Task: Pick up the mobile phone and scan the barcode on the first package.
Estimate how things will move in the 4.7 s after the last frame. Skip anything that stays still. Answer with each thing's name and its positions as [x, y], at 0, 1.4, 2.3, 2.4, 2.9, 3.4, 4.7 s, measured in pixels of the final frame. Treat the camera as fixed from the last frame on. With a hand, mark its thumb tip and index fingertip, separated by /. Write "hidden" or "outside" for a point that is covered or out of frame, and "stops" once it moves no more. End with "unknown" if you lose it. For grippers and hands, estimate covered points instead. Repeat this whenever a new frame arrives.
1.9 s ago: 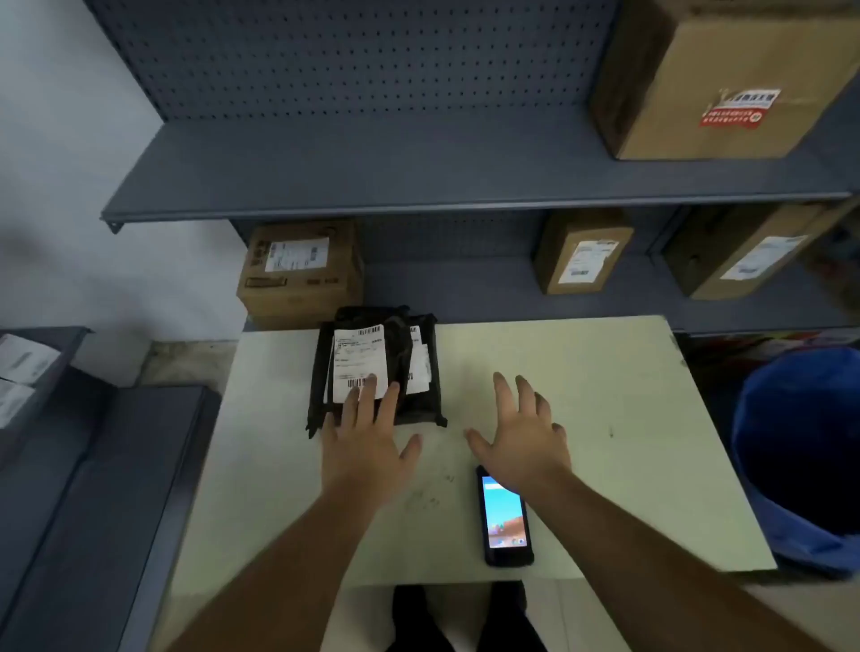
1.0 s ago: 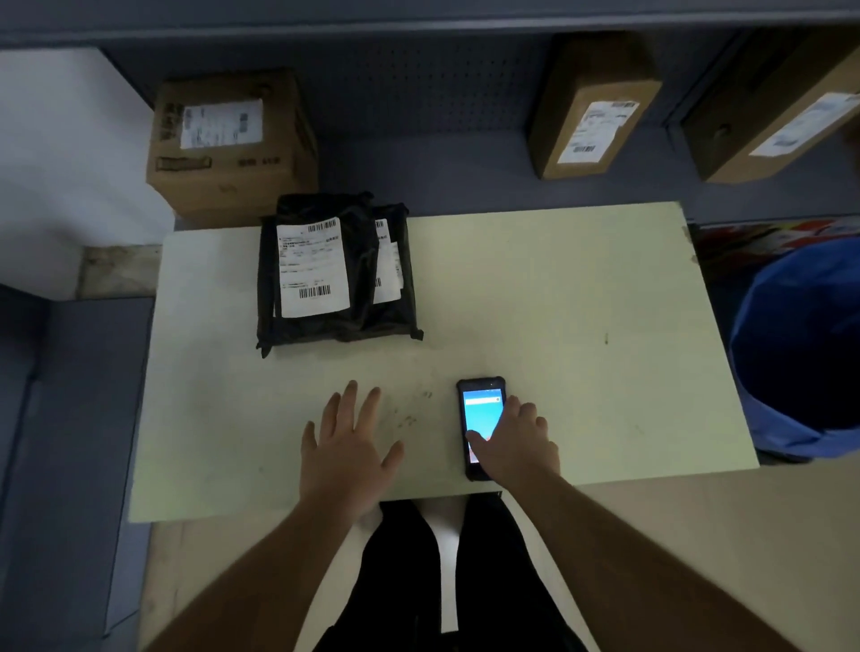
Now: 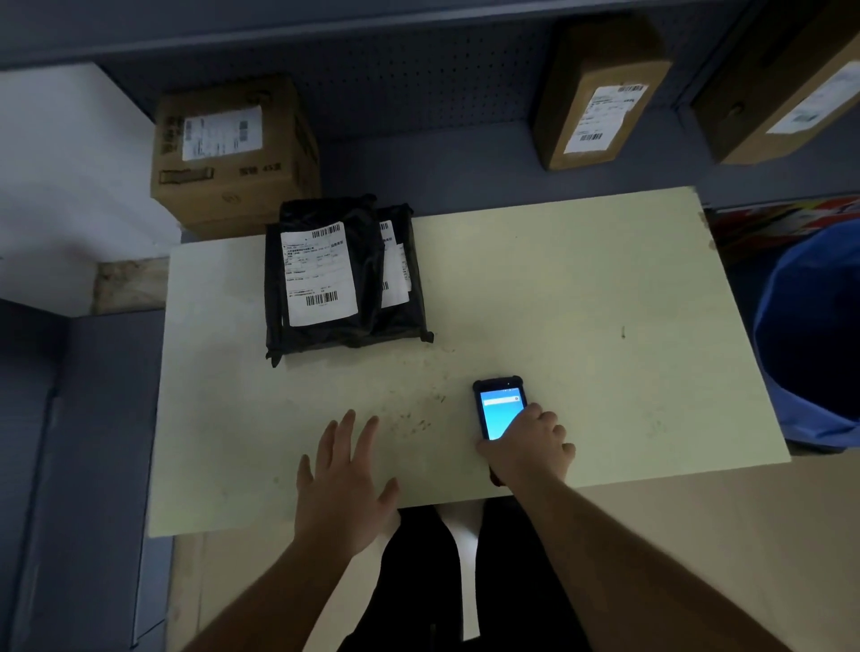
black mobile phone with lit screen: [504, 422] [470, 351] [478, 351] [479, 351] [473, 349] [474, 346] [563, 334]
black mailer package with white label: [327, 270] [325, 264] [348, 262] [353, 262] [370, 242] [381, 217] [488, 243]
left hand: [398, 470]/[370, 409] [359, 301]/[283, 307] [350, 317]/[325, 305] [356, 322]/[340, 309] [369, 317]/[338, 293] [382, 300]/[349, 273] [502, 305]/[473, 293]
right hand: [483, 437]/[530, 412] [449, 378]/[480, 338] [466, 380]/[491, 344] [468, 380]/[494, 342] [463, 385]/[496, 354] [456, 382]/[497, 352] [566, 360]/[599, 339]

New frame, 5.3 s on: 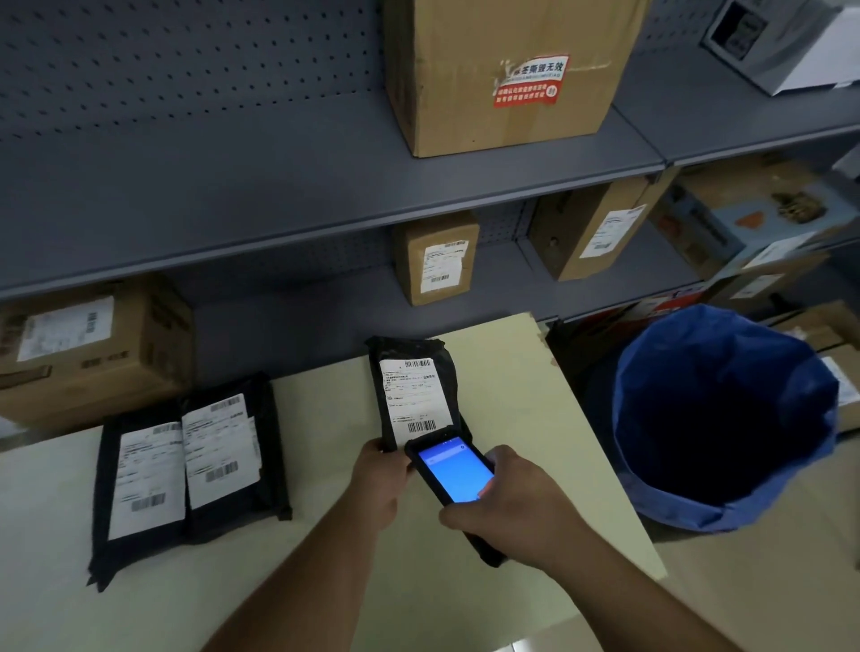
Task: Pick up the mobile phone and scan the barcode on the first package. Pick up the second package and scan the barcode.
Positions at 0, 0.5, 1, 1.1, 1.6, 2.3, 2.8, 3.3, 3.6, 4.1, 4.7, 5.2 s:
black mobile phone with lit screen: [460, 481] [505, 475] [502, 480] [488, 478] [349, 514] [204, 572] [187, 562] [188, 554] [179, 558] [140, 595] [126, 618] [118, 634]
black mailer package with white label: [415, 394] [461, 388] [467, 386] stops
wider black mailer package with white label: [142, 484] [142, 484] [142, 484] [142, 484] [142, 484] [151, 477] [165, 472] [160, 477] [156, 480] [89, 473] [105, 464] [105, 470]
left hand: [417, 452]/[416, 441] [466, 434]/[465, 435] [466, 436]/[460, 424] [442, 435]/[431, 422] [318, 453]/[293, 441] [153, 524]/[107, 532] [184, 511]/[129, 532] [173, 519]/[115, 525] [144, 539]/[141, 543] [92, 551]/[70, 539] [102, 561]/[83, 528] [113, 561]/[82, 532]
right hand: [450, 513]/[480, 483] [496, 505]/[521, 474] [495, 512]/[519, 482] [481, 510]/[504, 480] [336, 556]/[371, 516] [187, 613]/[232, 560] [163, 607]/[217, 554] [164, 597]/[218, 543] [157, 604]/[210, 544] [111, 645]/[179, 579] outside/[162, 613] outside/[156, 625]

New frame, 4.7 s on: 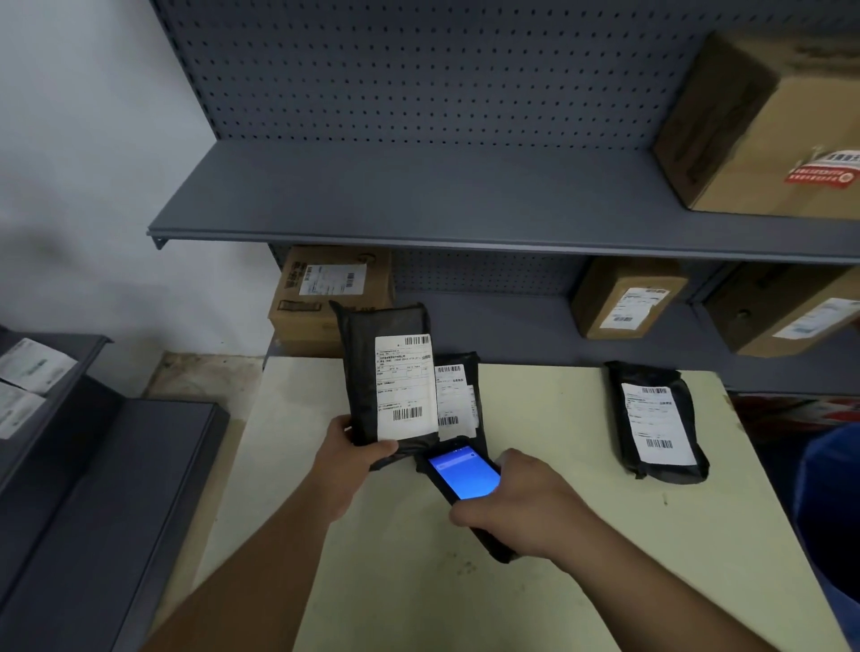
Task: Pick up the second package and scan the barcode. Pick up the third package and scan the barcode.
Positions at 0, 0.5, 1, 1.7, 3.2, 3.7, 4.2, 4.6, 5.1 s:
black mobile phone with lit screen: [469, 484] [466, 492] [482, 482] [573, 466] [702, 473] [667, 462] [582, 456] [546, 454] [539, 453]
wider black mailer package with white label: [392, 382] [390, 386] [396, 385] [503, 383] [598, 406] stops
left hand: [398, 448]/[366, 423] [397, 453]/[365, 426] [404, 448]/[376, 428] [511, 431]/[501, 426] [593, 438]/[587, 426] [570, 430]/[542, 401] [486, 423]/[442, 396] [473, 437]/[408, 436] [472, 444]/[422, 448]
right hand: [454, 512]/[488, 491] [451, 519]/[486, 498] [467, 511]/[500, 488] [562, 492]/[591, 475] [704, 492]/[716, 476] [663, 484]/[684, 471] [578, 480]/[604, 464] [540, 477]/[569, 460] [533, 474]/[560, 458]

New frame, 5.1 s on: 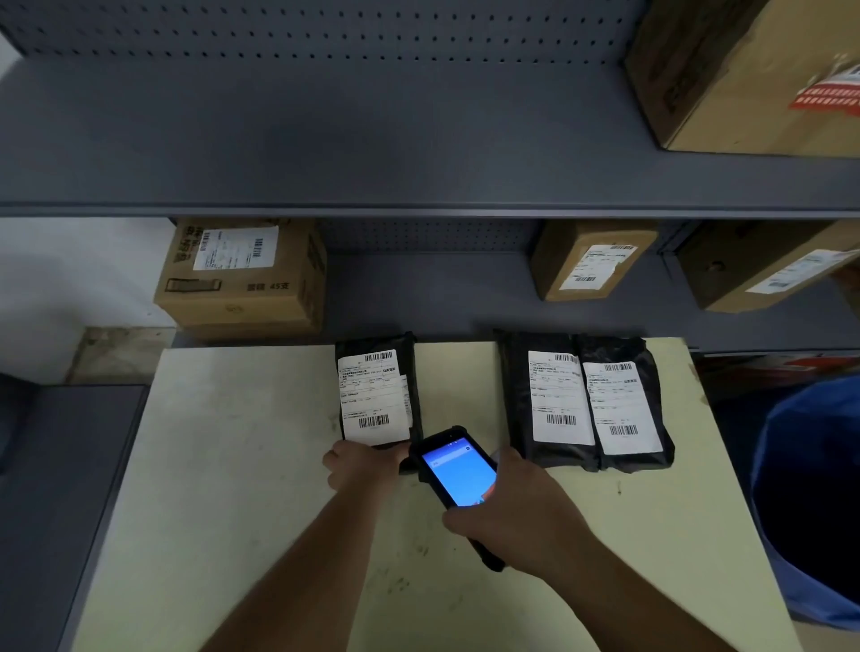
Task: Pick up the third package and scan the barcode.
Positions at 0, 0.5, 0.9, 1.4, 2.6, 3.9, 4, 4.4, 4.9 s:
black mobile phone with lit screen: [462, 484] [469, 487] [464, 497] [454, 525] [421, 549] [642, 517] [656, 512] [689, 500] [675, 499]
black mailer package with overlapping white labels: [378, 399] [393, 396] [400, 395] [387, 380] [358, 385] [572, 382] [586, 382] [634, 386] [626, 387]
left hand: [403, 447]/[347, 452] [414, 448]/[364, 441] [407, 457]/[396, 454] [397, 472]/[373, 429] [367, 484]/[341, 439] [585, 458]/[584, 459] [601, 458]/[598, 457] [665, 461]/[651, 467] [626, 446]/[630, 465]
right hand: [451, 515]/[488, 489] [461, 520]/[493, 491] [453, 530]/[492, 503] [439, 565]/[478, 532] [403, 589]/[446, 554] [636, 552]/[659, 531] [650, 547]/[672, 524] [685, 532]/[701, 504] [672, 532]/[686, 508]

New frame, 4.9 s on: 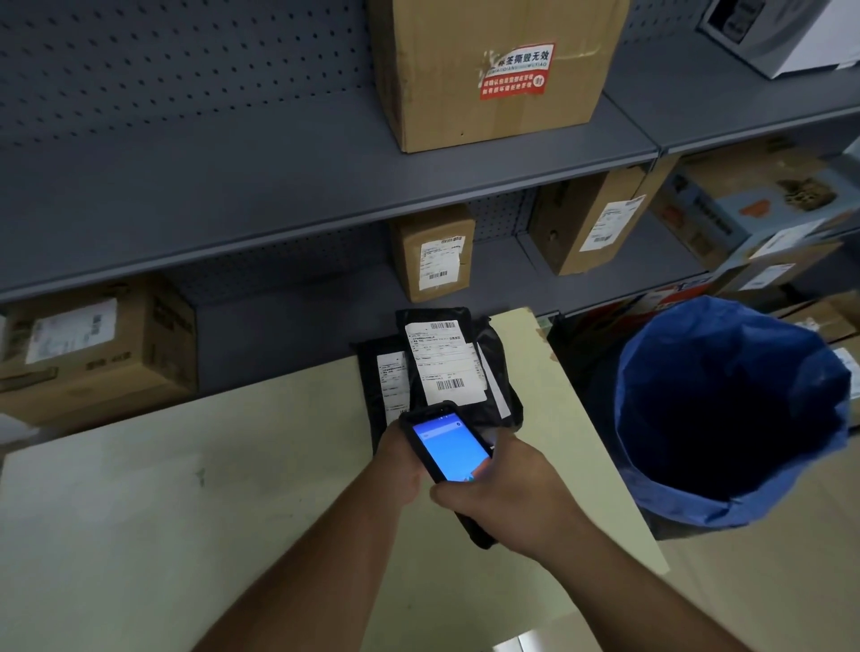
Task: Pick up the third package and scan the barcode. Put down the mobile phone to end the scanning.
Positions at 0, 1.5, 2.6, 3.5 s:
black mobile phone with lit screen: [451, 458] [349, 589] [358, 604] [343, 607]
black mailer package with overlapping white labels: [446, 367] [433, 379] stops
left hand: [452, 420]/[447, 438] [266, 609]/[253, 556] outside/[263, 620] outside/[253, 602]
right hand: [445, 489]/[468, 463] [325, 626]/[368, 587] [333, 628]/[385, 585] [323, 605]/[375, 552]

